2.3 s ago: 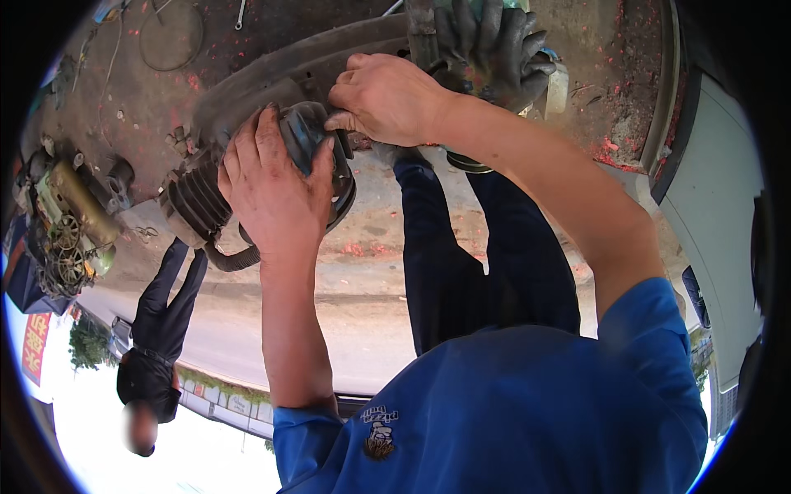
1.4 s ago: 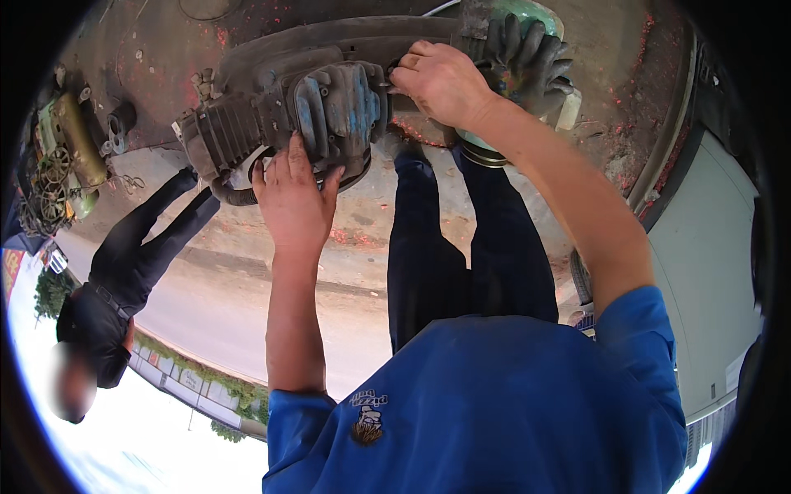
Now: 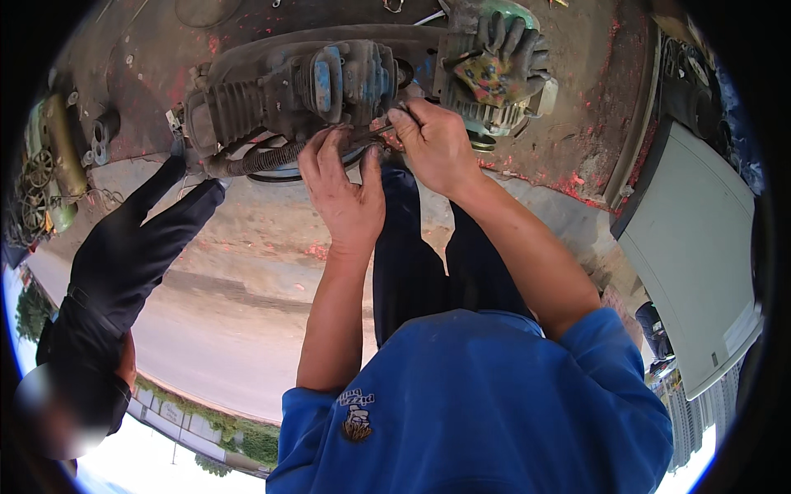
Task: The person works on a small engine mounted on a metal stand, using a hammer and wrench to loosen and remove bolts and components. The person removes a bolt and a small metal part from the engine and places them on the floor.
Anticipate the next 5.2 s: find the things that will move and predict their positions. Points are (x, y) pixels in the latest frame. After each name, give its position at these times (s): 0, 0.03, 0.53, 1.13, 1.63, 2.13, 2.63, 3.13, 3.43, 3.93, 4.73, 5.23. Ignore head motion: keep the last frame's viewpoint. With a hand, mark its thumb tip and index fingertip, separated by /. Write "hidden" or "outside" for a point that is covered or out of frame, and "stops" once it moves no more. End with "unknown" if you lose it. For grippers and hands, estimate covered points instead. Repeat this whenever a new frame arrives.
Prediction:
metal hex key: (377, 131) (377, 138) hidden hidden hidden hidden hidden hidden hidden (347, 125) (350, 124) (358, 127)
short dark metal pipe: (402, 114) (403, 115) (415, 139) (426, 160) (420, 176) (413, 174) (412, 158) (392, 115) (385, 116) (378, 110) (366, 101) hidden
left hand: (363, 139)/(352, 125) (365, 143)/(355, 129) (372, 148)/(372, 150) (349, 154)/(348, 148) (340, 149)/(342, 136) (345, 150)/(343, 139) (349, 151)/(345, 142) (345, 150)/(336, 139) (340, 154)/(331, 139) (344, 156)/(328, 142) (362, 146)/(374, 143) (356, 139)/(370, 140)
right hand: (389, 115)/(396, 121) (386, 120)/(395, 126) (357, 112)/(374, 120) (412, 164)/(422, 162) (404, 181)/(418, 179) (397, 176)/(409, 175) (399, 160)/(408, 160) (379, 121)/(393, 114) (377, 117)/(383, 114) (360, 114)/(365, 114) (354, 110)/(368, 110) (357, 113)/(372, 108)

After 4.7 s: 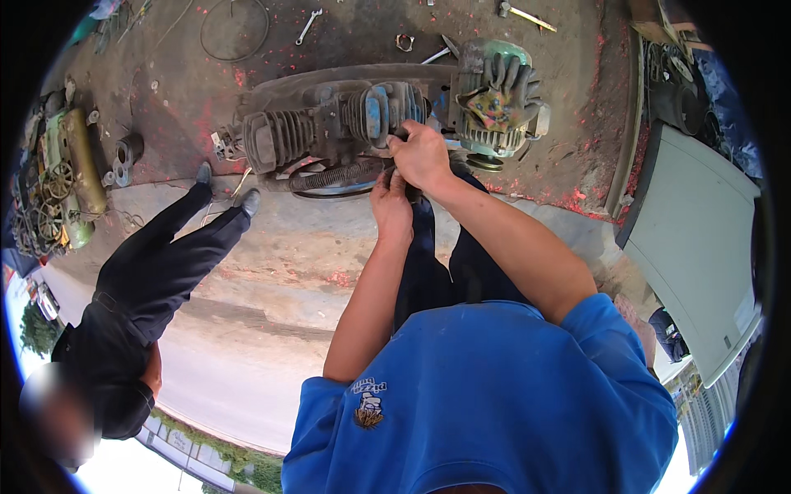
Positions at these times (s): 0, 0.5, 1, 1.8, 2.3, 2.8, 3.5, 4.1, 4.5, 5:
metal hex key: (388, 151) (394, 153) (389, 153) (381, 152) (397, 142) (496, 128) (617, 129) (663, 88) (601, 57) (592, 60)
short dark metal pipe: (400, 132) hidden hidden hidden hidden (482, 196) (631, 126) (672, 91) (643, 53) (553, 16)
left hand: (398, 168)/(406, 167) (392, 163)/(402, 164) (384, 161)/(398, 174) (375, 162)/(383, 178) (399, 167)/(410, 172) (478, 204)/(472, 195) (609, 126)/(606, 128) (657, 77)/(655, 80) (585, 42)/(588, 46) (585, 57)/(583, 58)
right hand: (392, 139)/(402, 139) (394, 141)/(404, 138) (390, 145)/(395, 153) (378, 150)/(385, 161) (400, 149)/(405, 148) (482, 197)/(489, 197) (633, 134)/(629, 129) (673, 97)/(665, 92) (644, 56)/(640, 55) (548, 18)/(554, 20)

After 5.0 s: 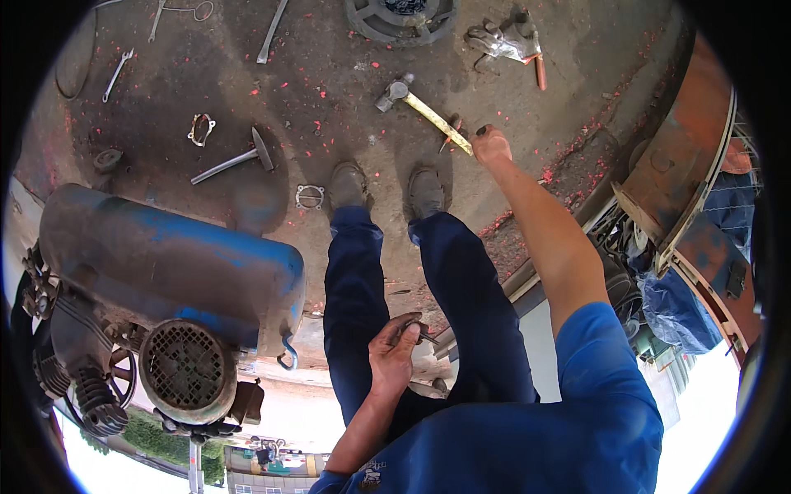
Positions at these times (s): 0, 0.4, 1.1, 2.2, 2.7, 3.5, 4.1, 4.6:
orange and black screwdriver: (452, 131) (459, 120) outside (109, 428) (100, 421) (117, 432) (131, 420) (133, 421)
metal hex key: (425, 336) (446, 316) hidden (255, 417) hidden hidden (298, 418) (297, 418)
short dark metal pipe: (483, 131) (477, 103) outside (260, 417) (265, 419) (287, 414) stops
left hand: (415, 327)/(418, 316) (438, 308)/(442, 302) outside (256, 414)/(260, 412) (262, 416)/(266, 414) (285, 413)/(286, 406) stops
right hand: (470, 133)/(482, 135) (460, 104)/(473, 109) outside (125, 445)/(114, 441) (109, 443)/(104, 428) (131, 453)/(119, 440) (143, 436)/(131, 430) (143, 436)/(131, 431)

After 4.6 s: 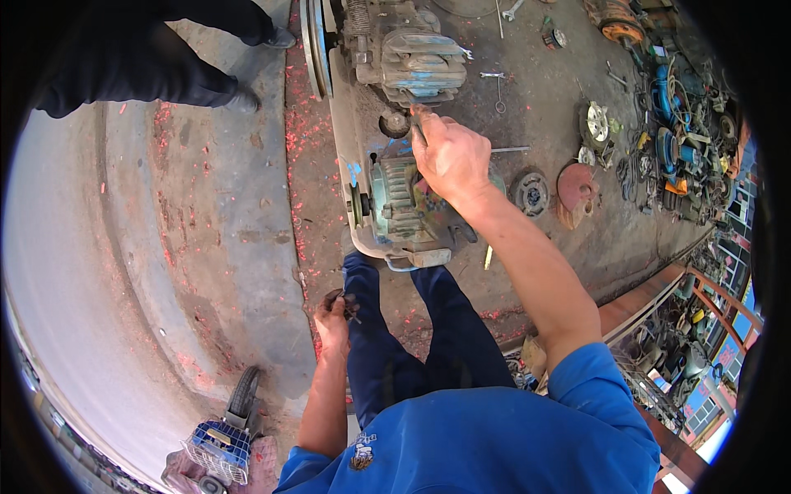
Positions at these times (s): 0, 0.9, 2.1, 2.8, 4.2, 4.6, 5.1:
orange and black screwdriver: (414, 119) (432, 121) (444, 61) (476, 116) (455, 134) hidden hidden
metal hex key: (352, 314) (361, 320) (358, 313) (366, 318) (352, 292) (473, 152) (471, 100)
short dark metal pipe: (332, 300) hidden hidden hidden hidden hidden (483, 103)
left hand: (340, 298)/(342, 291) (348, 305)/(351, 298) (347, 296)/(350, 289) (353, 302)/(356, 298) (329, 277)/(331, 281) (426, 149)/(426, 155) (442, 107)/(450, 112)
right hand: (418, 134)/(418, 115) (444, 123)/(439, 116) (459, 75)/(463, 67) (478, 122)/(474, 116) (479, 139)/(470, 140) (518, 173)/(518, 158) (477, 105)/(473, 103)

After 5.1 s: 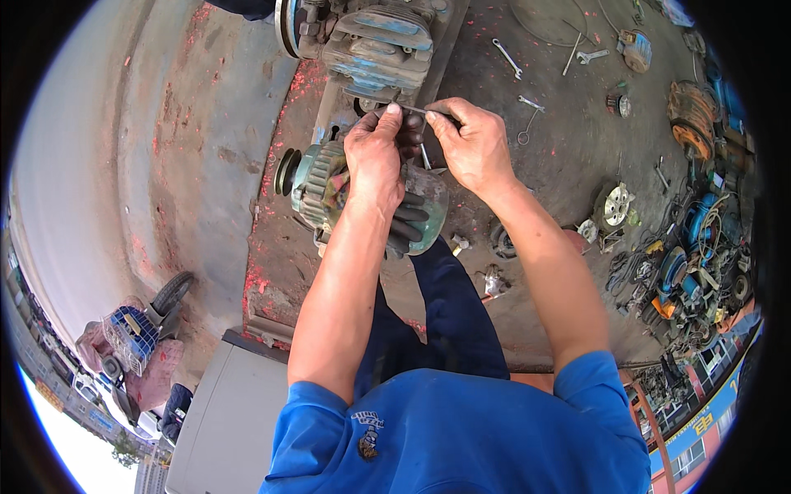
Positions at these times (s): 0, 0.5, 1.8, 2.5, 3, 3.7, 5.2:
ball-peen hammer with pale yellow handle: (459, 247) (459, 247) (459, 247) (452, 255) (456, 265) (428, 180) (524, 164)
metal hex key: (410, 109) (403, 98) (433, 88) hidden hidden (427, 92) (434, 85)
short dark metal pipe: (444, 119) (435, 99) hidden (407, 307) (417, 308) hidden hidden
left hand: (393, 105)/(402, 114) (383, 98)/(395, 103) (386, 84)/(394, 93) (413, 310)/(412, 308) (425, 309)/(424, 305) (313, 183)/(317, 175) (387, 103)/(393, 91)
right hand: (432, 118)/(433, 114) (426, 101)/(439, 102) (465, 110)/(475, 97) (445, 265)/(451, 267) (455, 256)/(459, 260) (420, 199)/(439, 183) (522, 159)/(519, 166)

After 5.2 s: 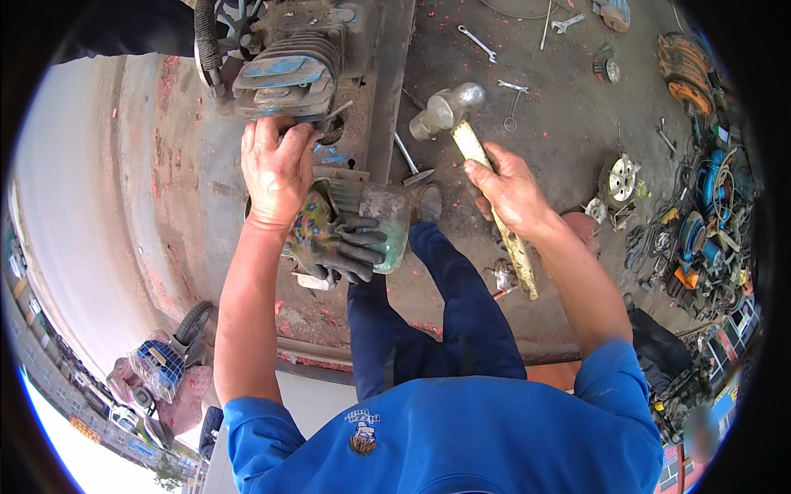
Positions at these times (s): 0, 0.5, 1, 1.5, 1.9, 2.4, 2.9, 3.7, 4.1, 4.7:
ball-peen hammer with pale yellow handle: (480, 163) (403, 104) (396, 136) (467, 158) (477, 188) (483, 244) (467, 256) (474, 219) (478, 224) (486, 197)
metal hex key: (336, 112) (333, 121) (334, 128) (330, 126) (326, 123) (321, 121) (321, 96) (332, 84) (330, 94) (335, 85)
left hand: (308, 139)/(307, 127) (307, 142)/(308, 132) (304, 147)/(308, 133) (299, 140)/(303, 126) (307, 144)/(306, 128) (300, 143)/(300, 128) (308, 111)/(299, 104) (309, 110)/(304, 106) (301, 119)/(299, 112) (290, 120)/(297, 107)
right hand: (464, 162)/(467, 168) (425, 108)/(449, 128) (431, 137)/(454, 150) (417, 155)/(438, 157) (430, 178)/(441, 173) (475, 239)/(478, 241) (458, 249)/(463, 252) (464, 220)/(468, 215) (460, 234)/(468, 228) (468, 208)/(466, 206)

